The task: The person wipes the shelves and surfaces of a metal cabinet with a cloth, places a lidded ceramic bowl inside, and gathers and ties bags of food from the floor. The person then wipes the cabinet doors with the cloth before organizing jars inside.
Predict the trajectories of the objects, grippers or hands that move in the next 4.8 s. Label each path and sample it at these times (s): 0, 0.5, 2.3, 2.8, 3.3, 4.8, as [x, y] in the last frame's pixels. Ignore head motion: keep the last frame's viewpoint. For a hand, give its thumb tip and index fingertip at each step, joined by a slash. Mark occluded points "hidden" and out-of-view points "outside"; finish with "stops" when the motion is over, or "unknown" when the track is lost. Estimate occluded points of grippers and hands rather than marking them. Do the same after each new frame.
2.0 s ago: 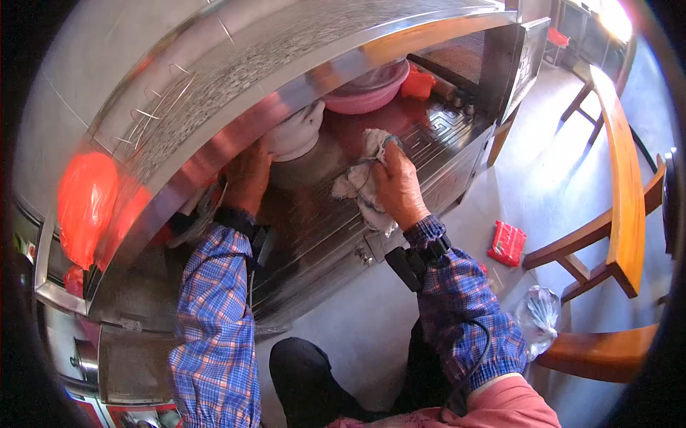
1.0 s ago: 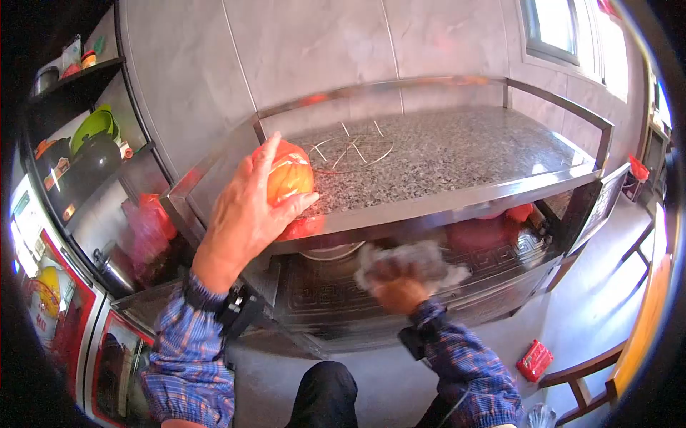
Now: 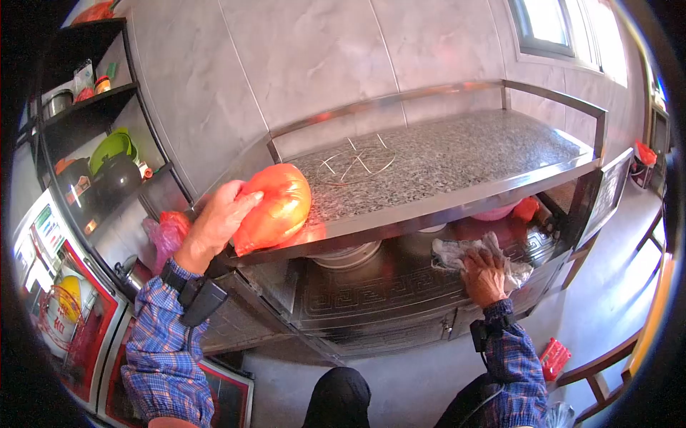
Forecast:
white cleaning cloth with blue edge: [477, 259] [481, 258] [476, 277] [465, 278] stops
large translucent plastic bag: [560, 415] [560, 415] [560, 415] [560, 415] [555, 417] [484, 407]
left hand: [259, 188]/[261, 191] [270, 176]/[272, 166] [312, 272]/[278, 248] unknown
right hand: [463, 271]/[465, 258] [475, 268]/[475, 254] [441, 284]/[445, 284] unknown

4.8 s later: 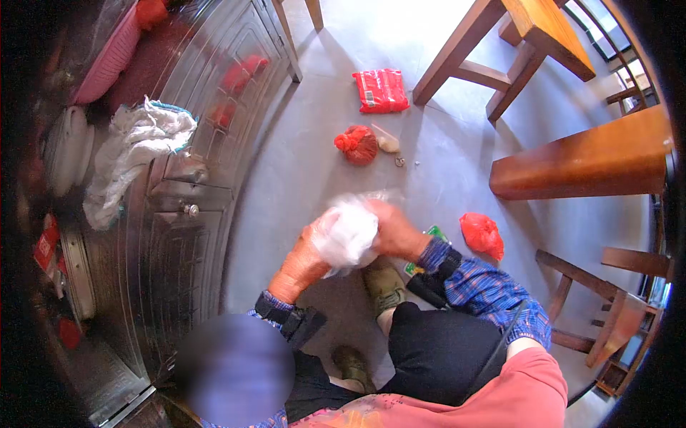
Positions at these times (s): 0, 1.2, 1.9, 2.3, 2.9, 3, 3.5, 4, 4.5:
large translucent plastic bag: [349, 232] [329, 186] [337, 182] [363, 220] [367, 214] [365, 214] [347, 217] [357, 224] [357, 225]
knotted bag of white powder: hidden hidden hidden hidden [371, 224] [371, 224] [371, 224] [355, 225] [348, 213]
left hand: [348, 234]/[348, 219] [274, 229]/[282, 226] [339, 228]/[334, 188] [351, 286]/[346, 283] [361, 233]/[338, 195] [346, 221]/[332, 192] [315, 222]/[309, 202] [325, 222]/[317, 208] [338, 238]/[340, 224]
right hand: [352, 231]/[352, 213] [369, 200]/[357, 187] [366, 201]/[353, 162] [411, 189]/[413, 173] [397, 225]/[383, 212] [393, 229]/[380, 219] [371, 226]/[363, 215] [391, 220]/[390, 214] [389, 201]/[378, 193]

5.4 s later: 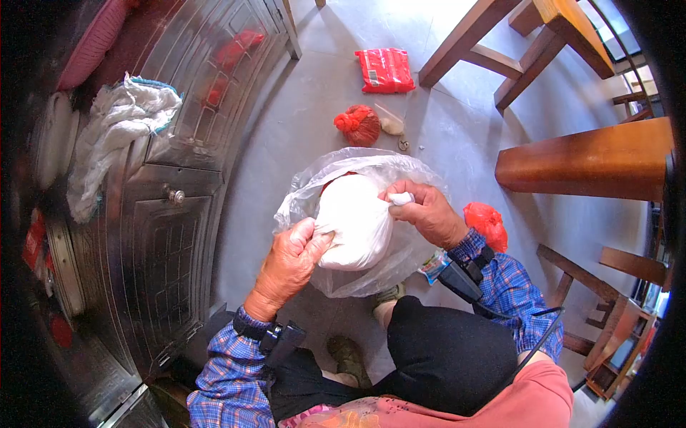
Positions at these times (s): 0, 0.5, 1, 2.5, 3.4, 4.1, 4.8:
large translucent plastic bag: [360, 223] [354, 221] [362, 222] [368, 207] [347, 206] [331, 213] [329, 210]
knotted bag of white powder: [355, 221] [351, 223] [361, 226] [363, 199] [354, 230] stops
left hand: [330, 231]/[324, 240] [324, 242]/[323, 236] [360, 265]/[340, 228] [346, 258]/[322, 248] [334, 268]/[303, 254] [314, 263]/[295, 249] [312, 274]/[297, 270]
right hand: [393, 210]/[382, 198] [389, 230]/[379, 213] [402, 213]/[399, 199] [412, 193]/[405, 177] [344, 204]/[337, 196] [357, 210]/[351, 203] [331, 187]/[324, 176]

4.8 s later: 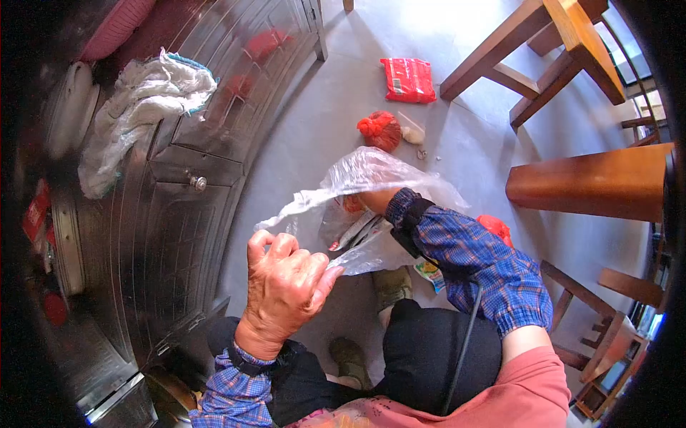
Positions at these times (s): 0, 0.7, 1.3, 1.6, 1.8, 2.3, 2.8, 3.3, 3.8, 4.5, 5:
large translucent plastic bag: [359, 209] [365, 207] [368, 209] [376, 217] [381, 222] [378, 195] [383, 201] [359, 229] [323, 231] [311, 189] [330, 170]
left hand: [337, 270]/[322, 265] [340, 261]/[328, 256] [337, 271]/[331, 255] [319, 243]/[277, 190] [325, 248]/[294, 197] [302, 241]/[292, 217] [355, 208]/[348, 185] [301, 225]/[308, 198] [342, 248]/[330, 217] [323, 235]/[310, 210] [342, 210]/[340, 187]
right hand: [351, 189]/[346, 178] [356, 194]/[352, 188] [366, 206]/[358, 203] [389, 210]/[372, 194] [433, 188]/[433, 162] [433, 180]/[421, 164] [418, 204]/[400, 127] [362, 216]/[348, 199] [340, 222]/[322, 201] [335, 223]/[320, 206] [363, 219]/[344, 180]

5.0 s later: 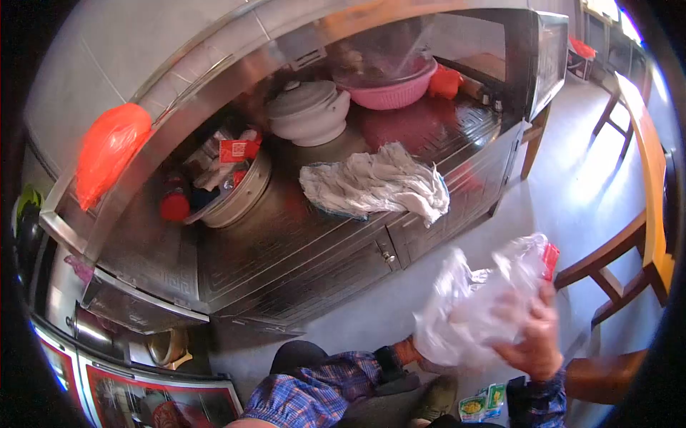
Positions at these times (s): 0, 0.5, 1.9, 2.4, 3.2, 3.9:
large translucent plastic bag: [482, 305] [423, 349] [499, 317] outside hidden hidden
left hand: [466, 332]/[471, 318] [450, 347]/[451, 334] [509, 316]/[514, 297] unknown
right hand: [493, 337]/[500, 314] [461, 351]/[459, 320] [495, 337]/[502, 287] [580, 69]/outside [537, 188]/[540, 160] [479, 411]/[513, 395]

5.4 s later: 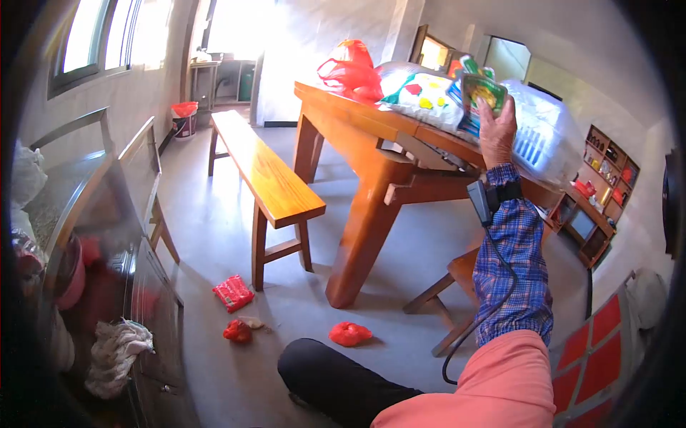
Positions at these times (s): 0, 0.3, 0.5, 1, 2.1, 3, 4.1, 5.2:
bunch of green and blue food packets: [479, 96] [516, 131] hidden hidden hidden hidden hidden hidden
small flat red plastic bag: [349, 334] [349, 334] [349, 334] [349, 334] [322, 327] [325, 327] [331, 308] hidden
left hand: [135, 427]/[117, 425] [129, 422]/[113, 420] outside/[115, 423] outside/[113, 422] outside/[115, 422] [309, 325]/[311, 323] [105, 408]/[94, 400] unknown
right hand: [483, 96]/[494, 91] [515, 142]/[521, 136] [503, 147]/[506, 140] [494, 175]/[497, 166] [326, 316]/[317, 317] [332, 317]/[320, 312] [294, 319]/[290, 314] [254, 310]/[252, 311]

